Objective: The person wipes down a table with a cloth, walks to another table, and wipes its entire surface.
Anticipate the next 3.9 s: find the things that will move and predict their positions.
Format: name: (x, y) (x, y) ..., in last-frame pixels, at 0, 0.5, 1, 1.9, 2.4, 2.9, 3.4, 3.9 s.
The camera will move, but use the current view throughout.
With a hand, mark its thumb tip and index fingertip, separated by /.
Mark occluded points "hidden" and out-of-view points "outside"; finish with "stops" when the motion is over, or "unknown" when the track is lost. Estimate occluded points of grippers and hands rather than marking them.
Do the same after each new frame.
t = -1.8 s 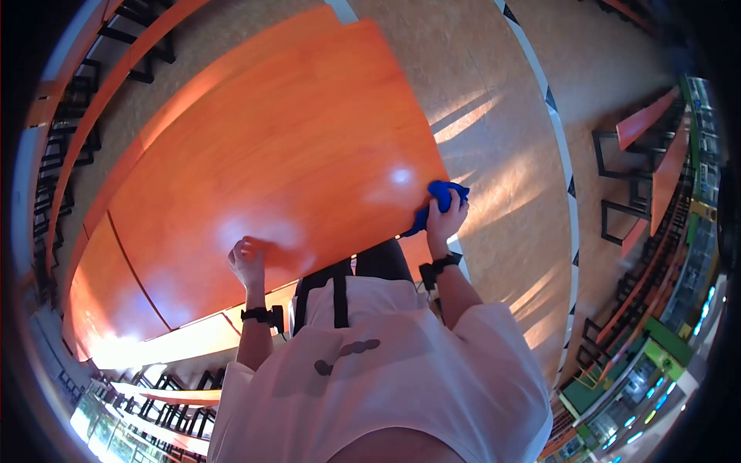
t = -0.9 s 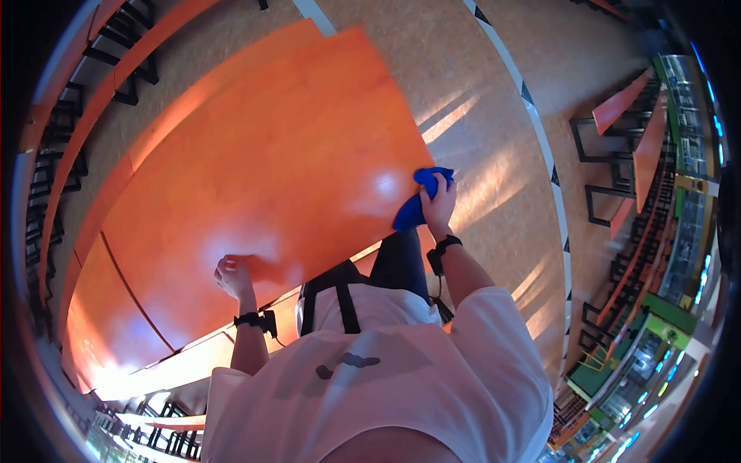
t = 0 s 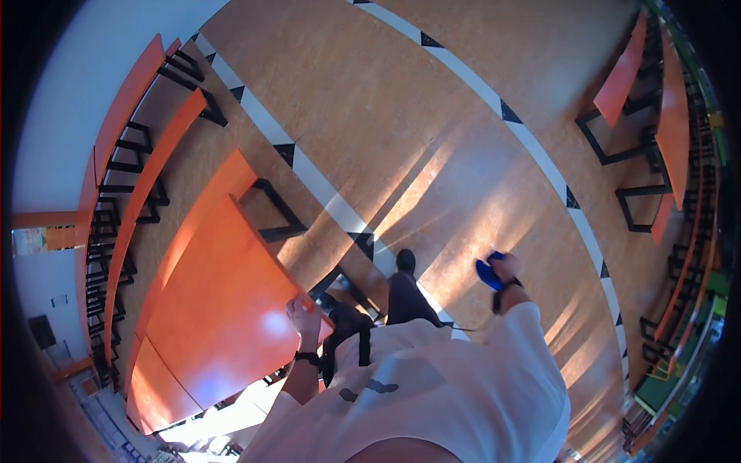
blue cleaning cloth: (490, 270) (537, 289) (550, 201) (636, 263) (663, 223) (693, 198) (687, 180) (685, 193)
left hand: (312, 307)/(301, 296) (313, 297)/(297, 293) (381, 171)/(375, 163) (606, 152)/(603, 155) (616, 144)/(615, 146) (675, 164)/(673, 161) (666, 195)/(661, 195) (670, 217)/(664, 216)
right hand: (490, 261)/(496, 259) (543, 281)/(547, 273) (550, 202)/(550, 183) (641, 257)/(640, 256) (666, 218)/(665, 218) (694, 197)/(697, 198) (684, 182)/(687, 175) (683, 199)/(685, 189)

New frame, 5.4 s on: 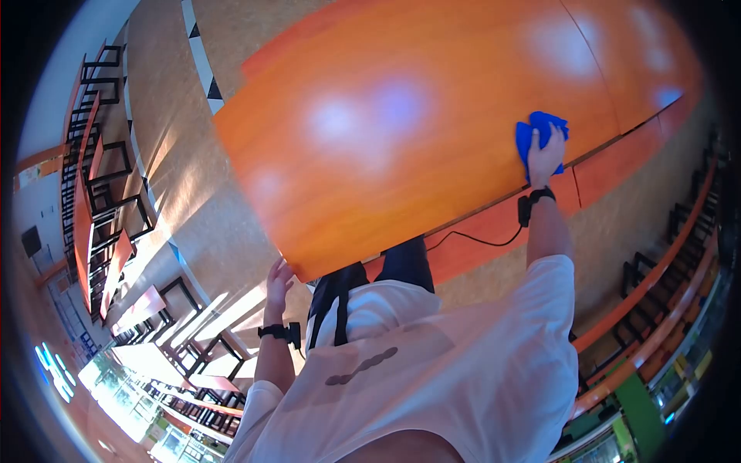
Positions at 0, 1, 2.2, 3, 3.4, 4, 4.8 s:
blue cleaning cloth: (540, 141) (273, 241) (581, 102) (408, 144) (269, 242) (248, 180) (289, 259)
left hand: (287, 268)/(281, 257) (224, 273)/(227, 262) (332, 280)/(323, 275) (242, 289)/(240, 280) (170, 349)/(167, 342) (98, 423)/(88, 413) (245, 220)/(242, 207)
right hand: (534, 128)/(550, 120) (270, 254)/(260, 239) (577, 93)/(590, 89) (396, 138)/(411, 122) (268, 258)/(258, 241) (245, 190)/(238, 172) (285, 273)/(280, 259)

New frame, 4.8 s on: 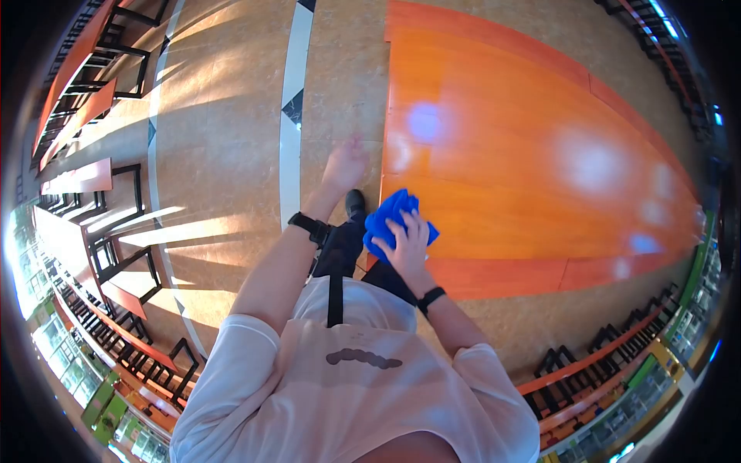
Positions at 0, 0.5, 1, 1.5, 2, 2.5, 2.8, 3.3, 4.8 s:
blue cleaning cloth: (397, 226) (407, 111) (425, 46) (502, 77) (527, 103) (481, 98) (461, 111) (496, 137) (563, 186)
left hand: (363, 154)/(361, 137) (353, 185)/(358, 168) (377, 208)/(374, 186) (379, 209)/(379, 185) (379, 195)/(371, 179) (376, 197)/(374, 179) (371, 195)/(369, 177) (376, 196)/(375, 178) (373, 187)/(365, 182)
right hand: (377, 238)/(389, 221) (387, 114)/(399, 95) (411, 40)/(423, 27) (490, 62)/(500, 59) (517, 92)/(527, 86) (454, 90)/(475, 81) (443, 110)/(450, 97) (477, 129)/(491, 121) (566, 170)/(576, 168)

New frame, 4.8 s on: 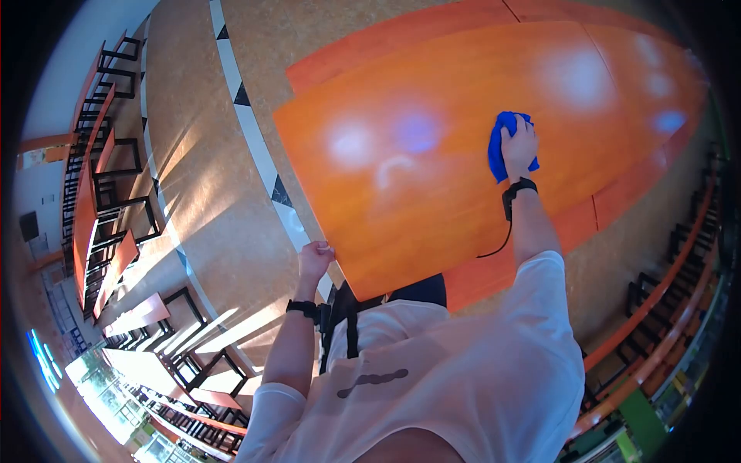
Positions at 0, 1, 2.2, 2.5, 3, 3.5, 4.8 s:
blue cleaning cloth: (511, 145) (494, 167) (540, 167) (508, 176) (364, 276) (410, 271) (487, 191)
right hand: (503, 126)/(514, 116) (489, 148)/(504, 139) (539, 149)/(553, 139) (501, 159)/(513, 146) (345, 273)/(356, 253) (397, 267)/(413, 254) (477, 174)/(492, 164)

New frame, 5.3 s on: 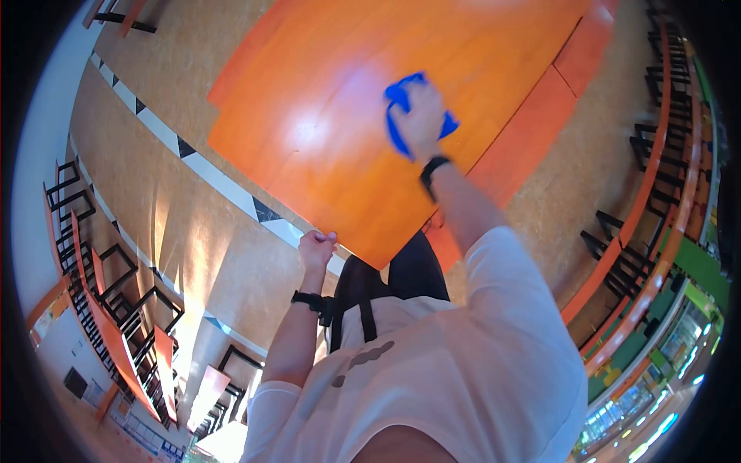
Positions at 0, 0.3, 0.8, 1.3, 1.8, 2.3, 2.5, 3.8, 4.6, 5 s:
blue cleaning cloth: (417, 113) (370, 215) (465, 85) (477, 45) (474, 46) (473, 55) (439, 109) (505, 37) (407, 119) (482, 29)
left hand: (333, 232)/(328, 241) (334, 229)/(328, 238) (330, 236)/(325, 243) (325, 247)/(324, 245) (212, 329)/(205, 320) (127, 385)/(125, 379) unknown
right hand: (396, 105)/(401, 89) (351, 222)/(345, 201) (448, 74)/(458, 57) (460, 34)/(467, 20) (459, 33)/(465, 19) (458, 41)/(464, 26) (421, 96)/(429, 78) (494, 43)/(491, 22) (397, 143)/(381, 118) (469, 37)/(460, 16)

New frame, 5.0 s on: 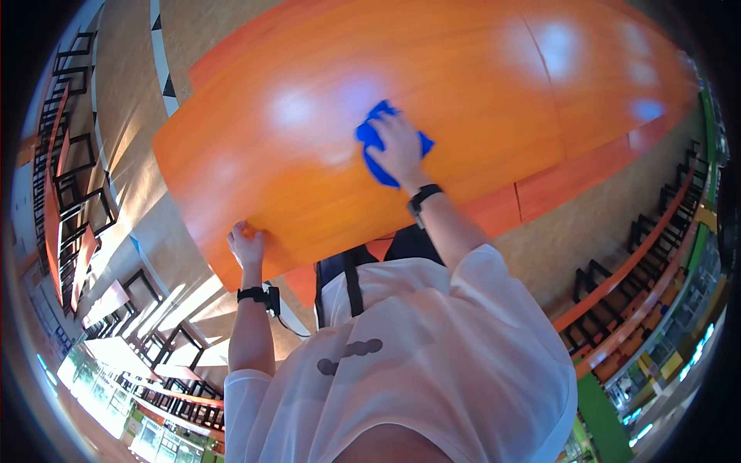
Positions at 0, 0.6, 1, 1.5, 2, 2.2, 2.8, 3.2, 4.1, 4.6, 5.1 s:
blue cleaning cloth: (391, 142) (561, 122) (465, 155) (495, 159) (565, 122) (495, 155) (591, 127) (542, 110) (565, 127) (576, 139) (632, 110)
left hand: (257, 233)/(241, 223) (346, 190)/(333, 174) (345, 190)/(333, 174) (329, 209)/(311, 199) (376, 203)/(358, 197) (388, 202)/(368, 194) (396, 184)/(376, 174) (389, 181)/(372, 170) (362, 175)/(345, 166) (453, 144)/(446, 125) (528, 111)/(522, 94)
right hand: (371, 147)/(372, 122) (555, 109)/(568, 99) (445, 155)/(451, 136) (479, 162)/(484, 145) (553, 109)/(562, 100) (485, 168)/(484, 156) (583, 116)/(592, 109) (528, 98)/(537, 87) (562, 115)/(574, 108) (567, 134)/(578, 121) (630, 100)/(637, 97)

